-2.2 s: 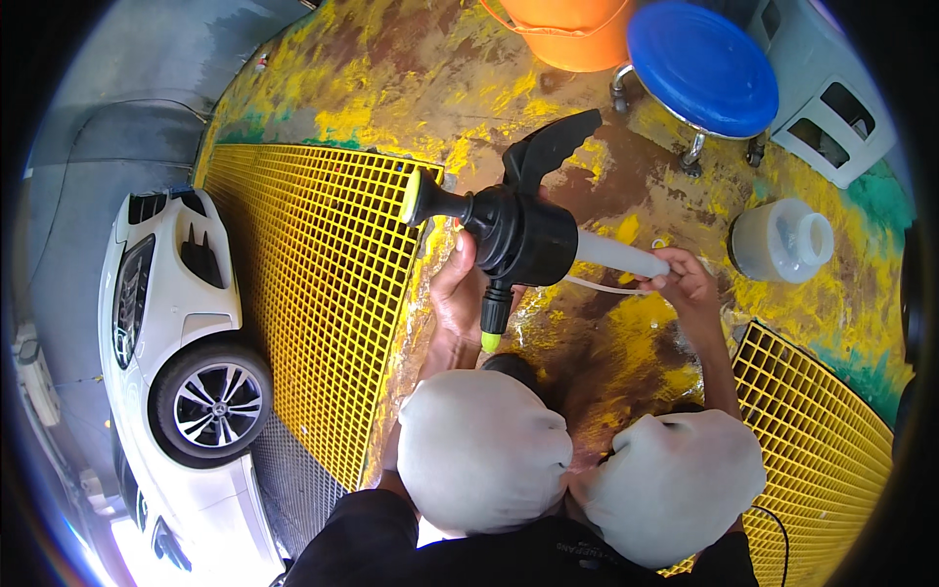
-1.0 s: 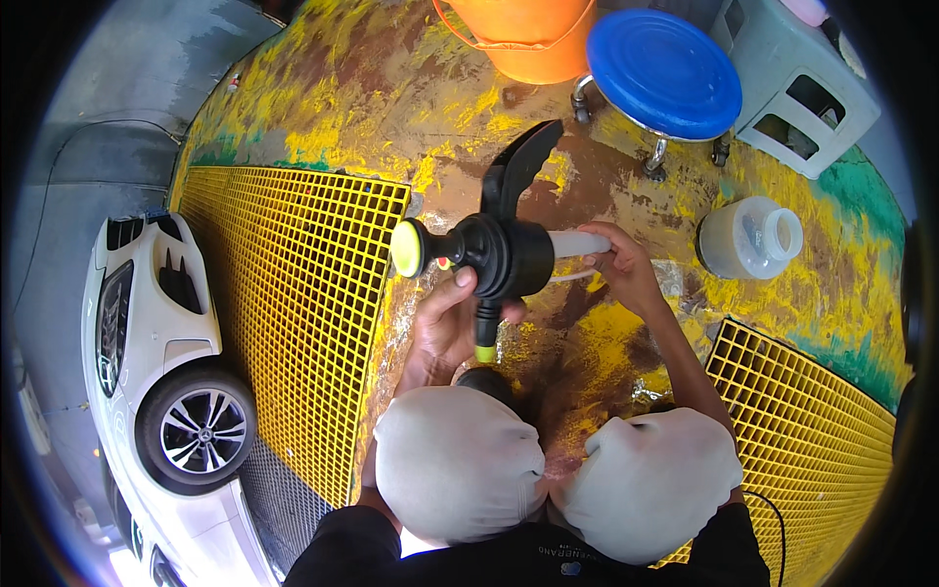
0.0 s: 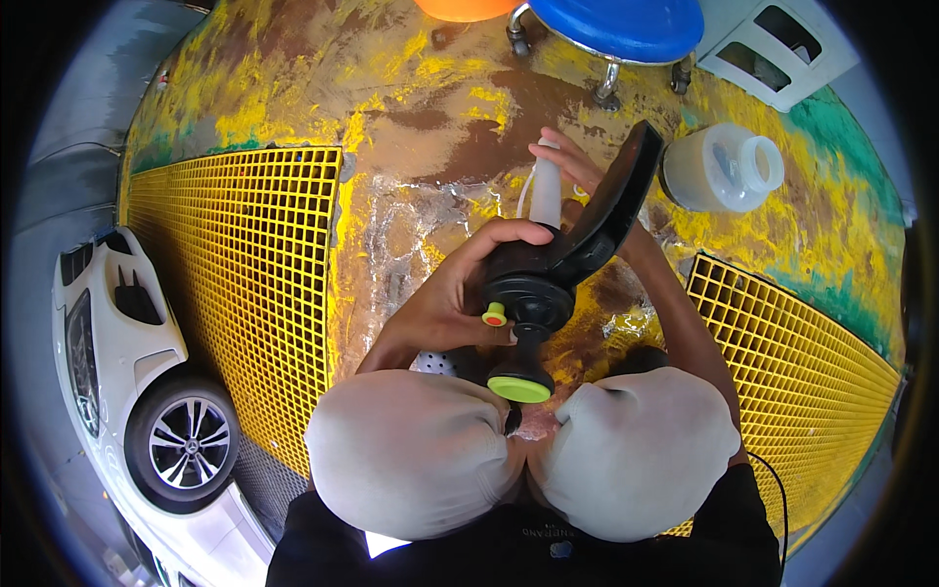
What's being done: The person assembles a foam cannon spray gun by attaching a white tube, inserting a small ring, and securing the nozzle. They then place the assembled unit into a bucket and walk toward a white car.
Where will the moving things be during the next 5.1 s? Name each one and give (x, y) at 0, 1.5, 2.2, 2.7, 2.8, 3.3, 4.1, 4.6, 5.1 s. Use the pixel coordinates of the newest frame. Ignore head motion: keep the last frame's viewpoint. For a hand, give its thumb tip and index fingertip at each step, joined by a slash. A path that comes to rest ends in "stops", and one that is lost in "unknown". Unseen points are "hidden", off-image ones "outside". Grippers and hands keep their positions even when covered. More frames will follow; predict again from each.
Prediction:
black sprayer pump head with green knob: (531, 286) (547, 288) (532, 258) (544, 253) (542, 255) (539, 260) (514, 223) (507, 203) (509, 203)
white plastic pump tube: (546, 188) (502, 168) (476, 151) (477, 150) (474, 150) (469, 150) (433, 127) (404, 135) (400, 130)
left hand: (515, 344)/(542, 224) (529, 332)/(571, 244) (528, 302)/(548, 207) (529, 295)/(545, 198) (527, 300)/(538, 203) (523, 309)/(526, 213) (509, 264)/(478, 184) (515, 248)/(475, 169) (522, 253)/(484, 160)
right hand: (546, 211)/(534, 148) (554, 329)/(542, 216) (557, 267)/(544, 184) (570, 275)/(554, 196) (567, 283)/(555, 196) (561, 290)/(551, 205) (549, 237)/(546, 188) (515, 256)/(548, 203) (527, 250)/(551, 212)

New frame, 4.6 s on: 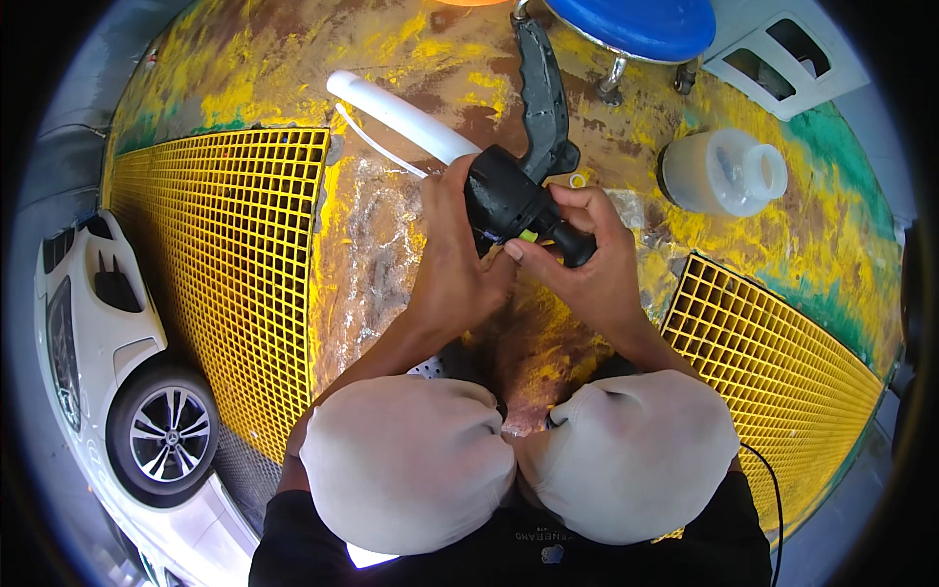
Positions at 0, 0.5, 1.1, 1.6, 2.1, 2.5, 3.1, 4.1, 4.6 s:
black sprayer pump head with green knob: (508, 194) (511, 194) (500, 202) (502, 200) (519, 205) (525, 211) (516, 211) (526, 201) (516, 202)
white plastic pump tube: (402, 116) (399, 110) (378, 111) (364, 98) (351, 103) (407, 74) (400, 85) (412, 70) (396, 79)
left hand: (513, 241)/(477, 156) (520, 247)/(487, 147) (482, 204)/(476, 173) (486, 208)/(472, 174) (499, 224)/(478, 188) (503, 229)/(500, 169) (499, 218)/(498, 169) (498, 227)/(483, 175) (498, 216)/(482, 165)
right hand: (514, 251)/(551, 196) (529, 245)/(553, 205) (505, 256)/(539, 199) (520, 242)/(533, 204) (556, 204)/(549, 258) (557, 237)/(545, 269) (547, 231)/(543, 275) (564, 212)/(549, 260) (561, 205)/(542, 255)

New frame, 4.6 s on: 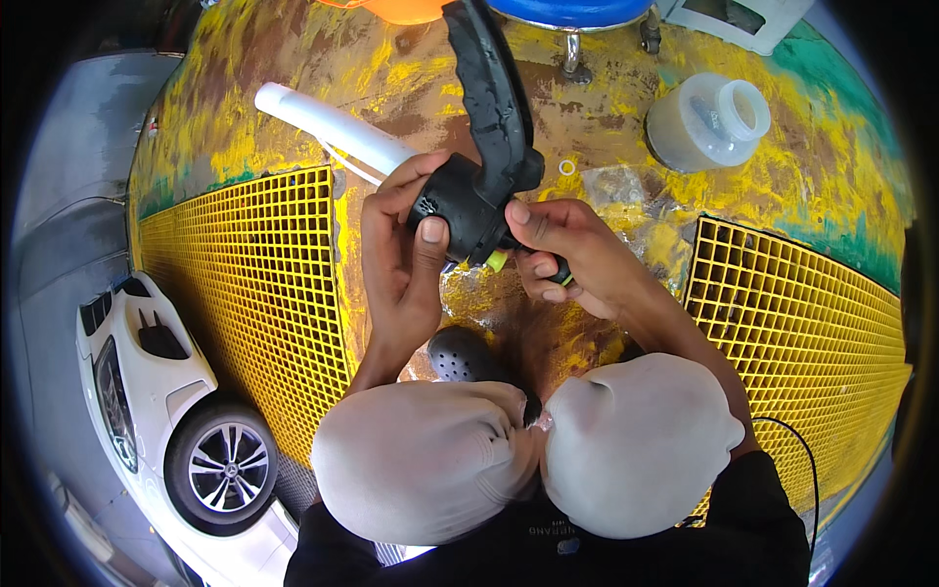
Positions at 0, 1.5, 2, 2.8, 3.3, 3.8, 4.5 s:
black sprayer pump head with green knob: (468, 205) (432, 190) (429, 164) (419, 186) (446, 194) (424, 239) (479, 276)
white plastic pump tube: (335, 128) hidden hidden hidden hidden (647, 152) (643, 129)
left hand: (447, 223)/(429, 180) (345, 168)/(372, 146) (392, 171)/(365, 100) (351, 165)/(350, 112) (422, 280)/(363, 174) (385, 340)/(315, 278) (412, 428)/(354, 402)
right hand: (513, 198)/(513, 249) (424, 282)/(449, 146) (418, 281)/(448, 119) (420, 300)/(424, 136) (420, 243)/(442, 110) (451, 229)/(454, 121) (491, 188)/(555, 155)

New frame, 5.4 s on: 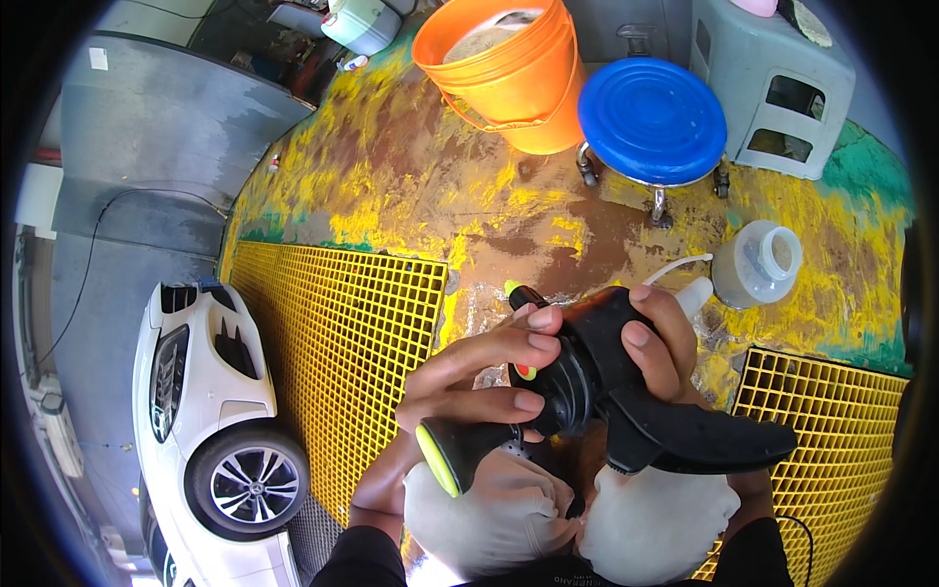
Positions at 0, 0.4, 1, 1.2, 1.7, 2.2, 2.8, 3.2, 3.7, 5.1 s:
black sprayer pump head with green knob: (587, 370) (578, 363) (579, 323) (577, 316) (568, 313) (560, 312) (562, 313) (556, 310) (551, 314) (576, 310)
white plastic pump tube: (693, 296) (683, 304) (698, 370) stops
left hand: (540, 435)/(526, 407) (545, 426)/(533, 391) (557, 351)/(549, 294) (554, 337)/(547, 286) (542, 318)/(534, 277) (530, 319)/(524, 282) (536, 323)/(531, 280) (521, 313)/(516, 282) (508, 318)/(503, 275) (539, 264)/(523, 218)
right hand: (601, 328)/(614, 324) (570, 343)/(612, 320) (542, 353)/(590, 279) (546, 348)/(591, 270) (538, 350)/(579, 270) (536, 343)/(577, 269) (540, 347)/(573, 273) (540, 345)/(569, 267) (539, 357)/(571, 268) (571, 390)/(586, 266)

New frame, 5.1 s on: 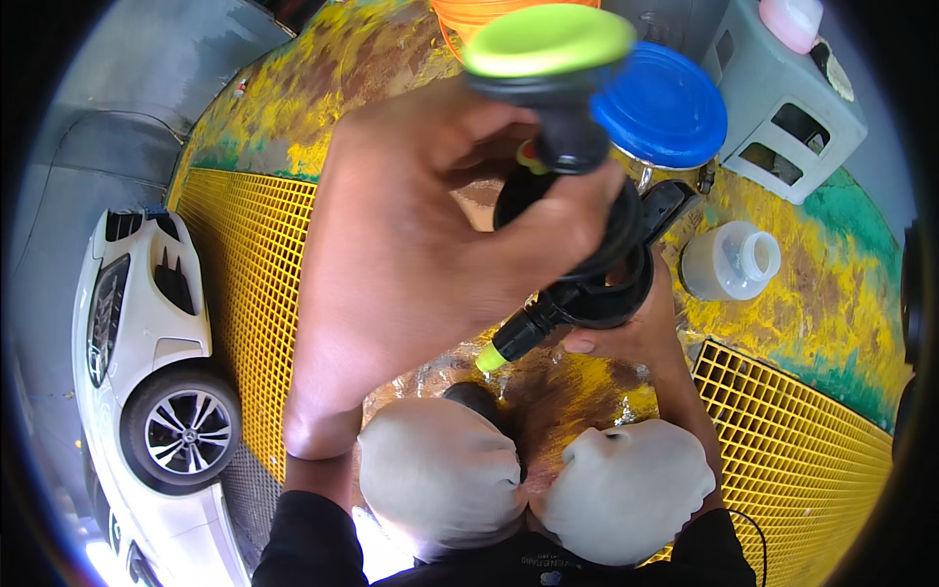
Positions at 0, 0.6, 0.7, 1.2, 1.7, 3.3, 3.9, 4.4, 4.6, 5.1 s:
black sprayer pump head with green knob: (590, 257) (627, 266) (628, 271) (605, 209) (629, 216) (606, 225) (619, 219) (665, 194) (652, 188) (679, 167)
left hand: (586, 190)/(575, 136) (619, 190)/(587, 139) (619, 180)/(581, 135) (598, 130)/(557, 153) (613, 147)/(554, 44) (578, 269)/(549, 64) (621, 202)/(571, 29) (658, 224)/(621, 7) (642, 217)/outside (662, 185)/(577, 27)
right hand: (560, 348)/(585, 219) (576, 373)/(587, 232) (574, 370)/(589, 229) (587, 260)/(602, 212) (621, 269)/(615, 204) (571, 304)/(609, 186) (572, 285)/(619, 179) (600, 311)/(639, 235) (597, 312)/(637, 233) (606, 334)/(618, 187)

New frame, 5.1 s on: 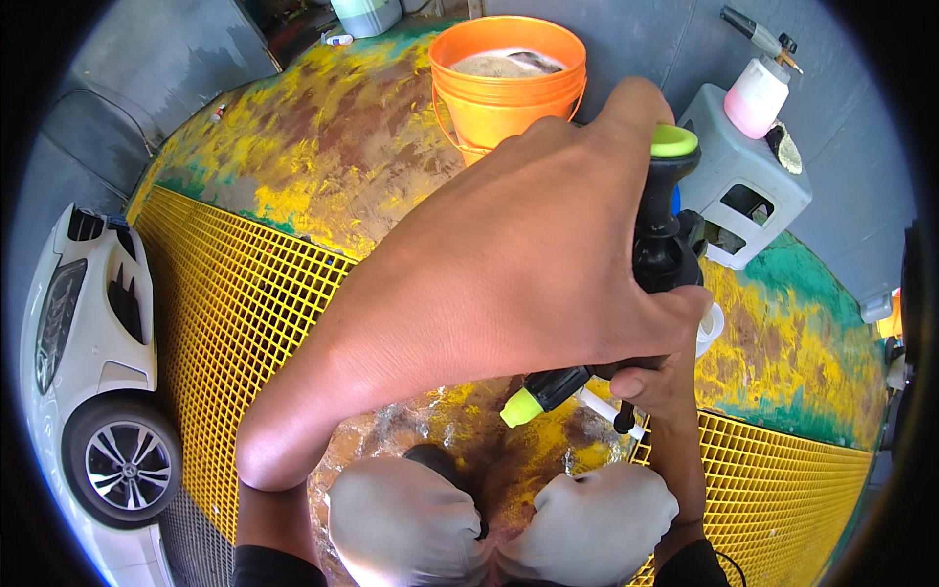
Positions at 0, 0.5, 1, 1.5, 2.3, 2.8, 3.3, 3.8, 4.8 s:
black sprayer pump head with green knob: (663, 267) (655, 272) (627, 294) (582, 317) (523, 353) (523, 359) (510, 355) (516, 365) (378, 307)
white plastic pump tube: (607, 412) (607, 412) (607, 412) (607, 412) (607, 412) (607, 412) (607, 412) (607, 412) (605, 379)
left hand: (660, 286)/(617, 162) (649, 303)/(647, 132) (619, 288)/(621, 157) (556, 346)/(580, 193) (484, 392)/(519, 310) (481, 392)/(517, 317) (482, 392)/(501, 318) (481, 393)/(514, 325) (338, 309)/(395, 284)
right hand: (598, 391)/(603, 274) (604, 354)/(608, 272) (575, 353)/(598, 263) (534, 360)/(606, 266) (523, 407)/(552, 315) (526, 404)/(538, 324) (521, 395)/(526, 318) (565, 401)/(557, 324) (608, 407)/(616, 387)

